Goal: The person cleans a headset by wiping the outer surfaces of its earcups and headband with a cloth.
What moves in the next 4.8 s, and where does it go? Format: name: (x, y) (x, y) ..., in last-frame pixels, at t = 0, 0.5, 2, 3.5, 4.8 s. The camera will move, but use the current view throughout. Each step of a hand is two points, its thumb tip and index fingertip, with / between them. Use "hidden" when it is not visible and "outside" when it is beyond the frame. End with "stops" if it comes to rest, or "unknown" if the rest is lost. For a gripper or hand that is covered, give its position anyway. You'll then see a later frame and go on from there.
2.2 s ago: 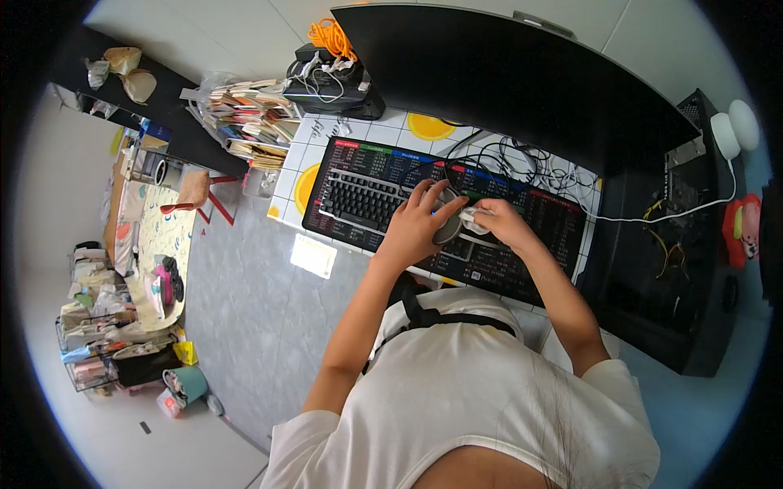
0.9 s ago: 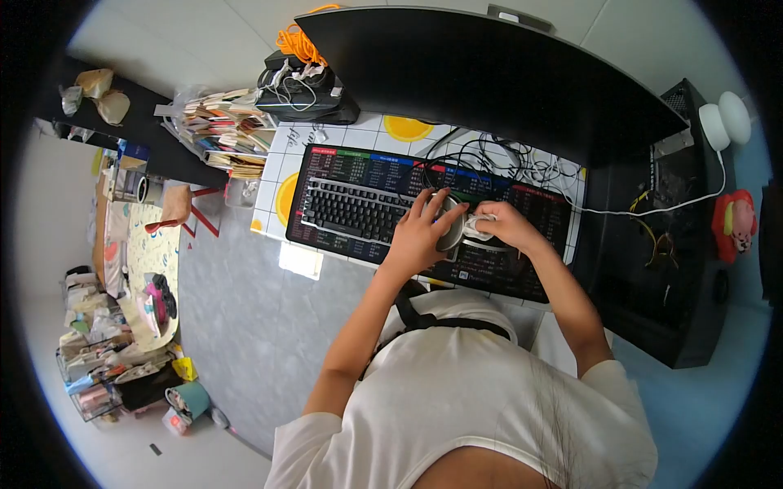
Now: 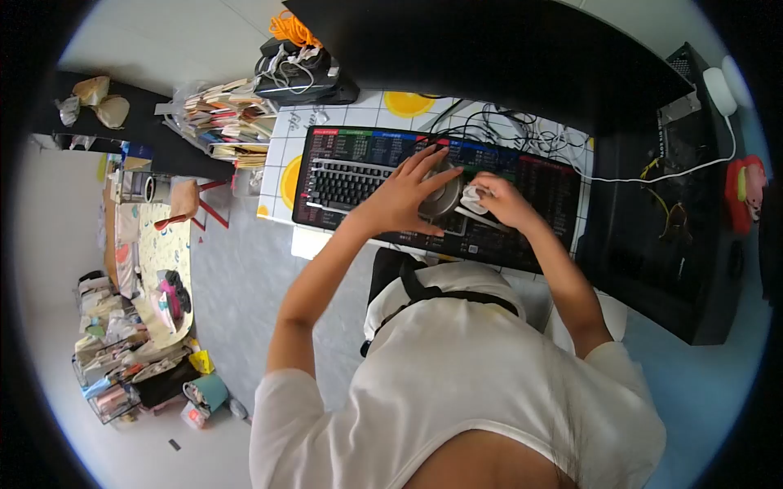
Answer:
silver and black headset: (458, 204) (459, 205) (466, 221) (463, 230) (457, 232)
white cleaning cloth: (473, 199) (472, 203) (489, 203) (471, 220) (472, 227)
left hand: (445, 229)/(469, 165) (433, 214)/(461, 167) (440, 231)/(459, 187) (444, 235)/(467, 191) (460, 228)/(468, 220)
right hand: (475, 196)/(471, 192) (468, 199)/(465, 199) (488, 197)/(484, 201) (468, 223)/(473, 217) (479, 236)/(478, 225)

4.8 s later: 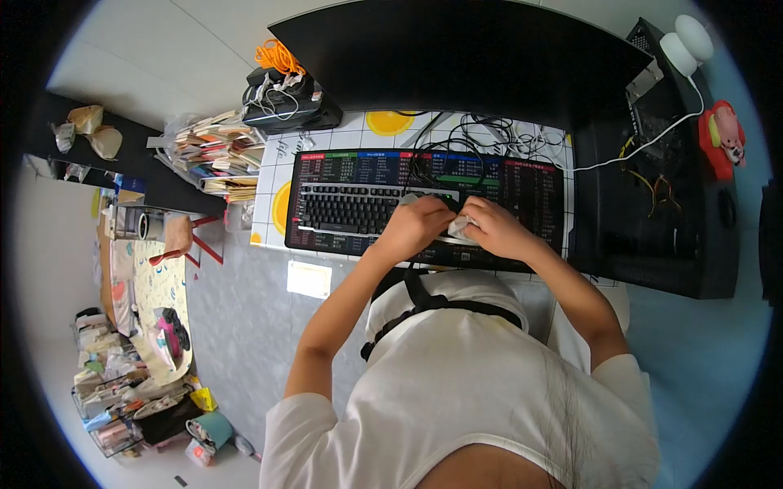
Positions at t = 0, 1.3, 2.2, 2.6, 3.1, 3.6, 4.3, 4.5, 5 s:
silver and black headset: (445, 232) (441, 226) (430, 219) (426, 228) (428, 234) (429, 239) (433, 237) (439, 236) (444, 234)
white cleaning cloth: (460, 226) (458, 217) (478, 220) (442, 219) (453, 226) (456, 224) (456, 219) (454, 215) (464, 217)
left hand: (448, 228)/(455, 219) (445, 220)/(451, 207) (400, 199)/(403, 186) (427, 222)/(431, 209) (415, 226)/(414, 216) (409, 231)/(411, 219) (422, 227)/(423, 217) (423, 220)/(423, 210) (432, 227)/(431, 216)
right hand: (467, 233)/(465, 224) (471, 224)/(465, 214) (480, 224)/(475, 215) (450, 225)/(444, 215) (454, 235)/(450, 224) (460, 229)/(455, 223) (465, 225)/(453, 212) (460, 226)/(450, 214) (466, 230)/(461, 218)

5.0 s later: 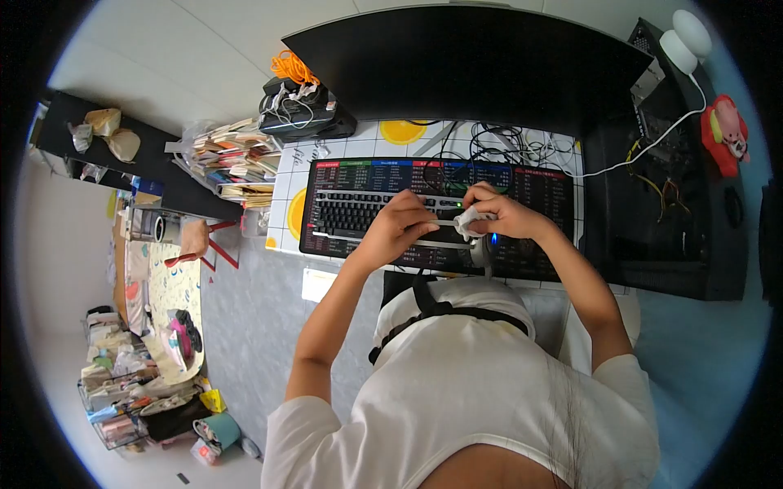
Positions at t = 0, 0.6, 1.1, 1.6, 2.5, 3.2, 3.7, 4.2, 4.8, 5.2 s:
silver and black headset: (450, 238) (450, 236) (456, 239) (457, 240) (453, 244) (466, 234) (485, 235) (491, 232) (456, 210) (435, 210)
white cleaning cloth: (471, 221) (469, 222) (474, 225) (472, 224) (453, 221) (475, 204) (482, 202) (482, 200) (489, 173) (473, 187)
left hand: (438, 231)/(438, 220) (441, 228)/(442, 218) (450, 228)/(450, 217) (449, 226)/(448, 214) (442, 231)/(444, 218) (436, 220)/(437, 209) (467, 263)/(466, 200) (468, 252)/(467, 199) (435, 219)/(419, 167) (437, 211)/(410, 179)
right hand: (473, 234)/(468, 223) (472, 229)/(467, 218) (478, 240)/(477, 230) (474, 239)/(476, 228) (460, 232)/(457, 222) (472, 215)/(475, 209) (486, 213)/(493, 213) (485, 210)/(498, 209) (489, 175)/(479, 175) (468, 194)/(466, 193)

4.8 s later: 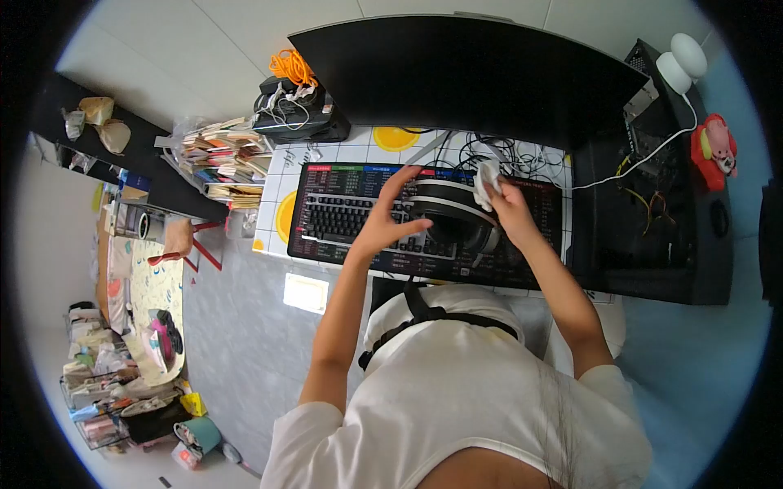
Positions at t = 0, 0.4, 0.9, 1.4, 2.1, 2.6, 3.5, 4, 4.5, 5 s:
silver and black headset: (453, 218) (432, 216) (434, 210) (440, 180) (445, 189) (437, 188) (442, 203) (439, 197) stops
white cleaning cloth: (486, 182) (469, 195) (473, 179) (478, 164) (472, 177) (452, 180) (459, 196) (454, 193) (458, 188) (448, 193)
left hand: (433, 225)/(418, 173) (435, 218)/(410, 185) (427, 200)/(413, 180) (454, 233)/(427, 186) (454, 241)/(432, 185) (448, 234)/(421, 180) unknown
right hand: (486, 184)/(475, 184) (464, 203)/(462, 201) (469, 179)/(461, 183) (481, 160)/(466, 165) (460, 189)/(463, 183) (458, 190)/(465, 174) (462, 204)/(467, 198) (460, 204)/(465, 192) (458, 197)/(461, 186) (457, 201)/(460, 193)

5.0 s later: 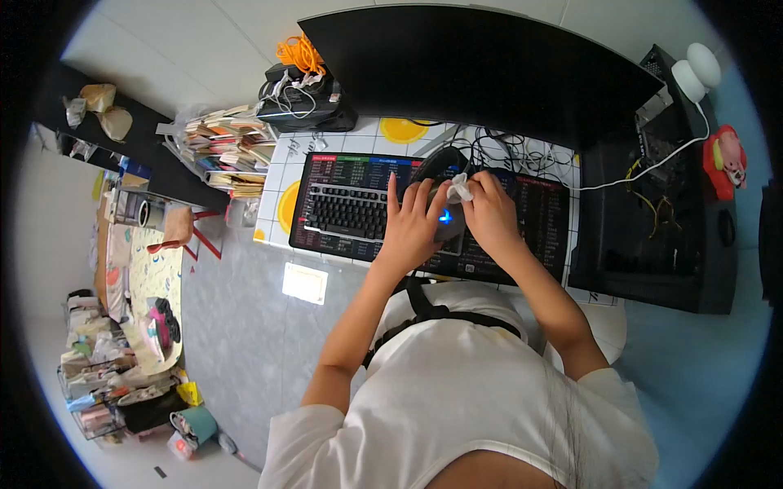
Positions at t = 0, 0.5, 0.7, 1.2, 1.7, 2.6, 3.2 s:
silver and black headset: (445, 196) (434, 205) (428, 205) (416, 198) (403, 182) (401, 166) (393, 166)
white cleaning cloth: (459, 188) (473, 193) (444, 194) (477, 197) (435, 190) (406, 187) (407, 183)
left hand: (441, 241)/(451, 185) (428, 255)/(425, 197) (422, 250)/(418, 195) (399, 244)/(404, 182) (383, 227)/(389, 164) (382, 217)/(386, 160) (373, 212)/(382, 156)
right hand: (468, 196)/(471, 189) (473, 195)/(476, 193) (442, 202)/(453, 195) (478, 188)/(474, 183) (432, 180)/(431, 175) (410, 201)/(416, 177) (418, 196)/(419, 174)

